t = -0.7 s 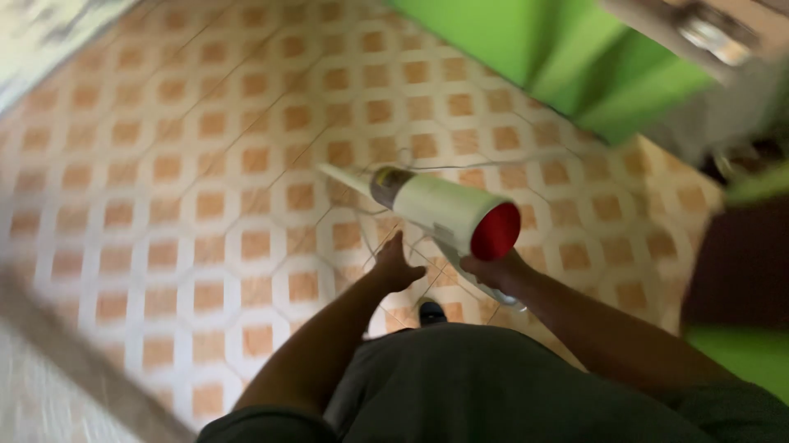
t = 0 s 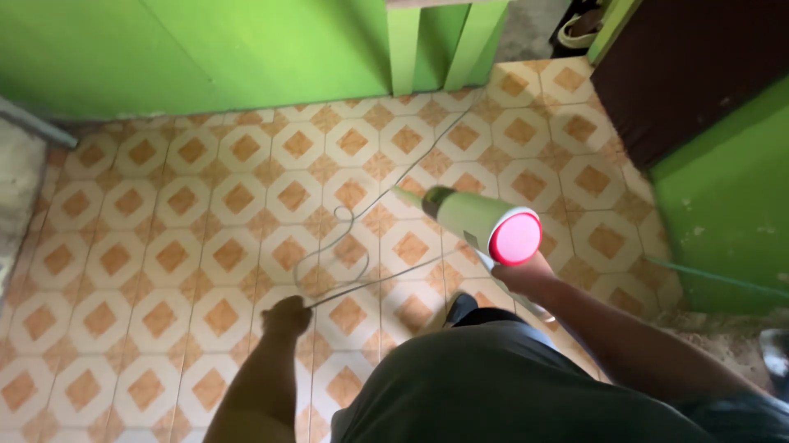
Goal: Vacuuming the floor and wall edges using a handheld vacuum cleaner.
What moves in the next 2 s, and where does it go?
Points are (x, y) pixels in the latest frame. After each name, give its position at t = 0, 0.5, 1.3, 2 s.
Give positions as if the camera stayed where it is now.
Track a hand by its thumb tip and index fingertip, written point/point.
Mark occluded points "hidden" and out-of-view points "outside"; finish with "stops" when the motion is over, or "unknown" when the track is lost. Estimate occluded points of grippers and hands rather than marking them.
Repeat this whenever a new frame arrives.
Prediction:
white handheld vacuum cleaner with red cap: (475, 219) (494, 204) (454, 154) (420, 124)
gray vacuum power cord: (323, 299) (363, 192) (385, 139) (381, 139)
left hand: (308, 309)/(300, 309) (353, 195)/(348, 206) (389, 145)/(388, 152) (382, 145)/(384, 150)
right hand: (495, 271)/(501, 266) (508, 245)/(510, 242) (459, 184)/(465, 170) (428, 150)/(434, 151)

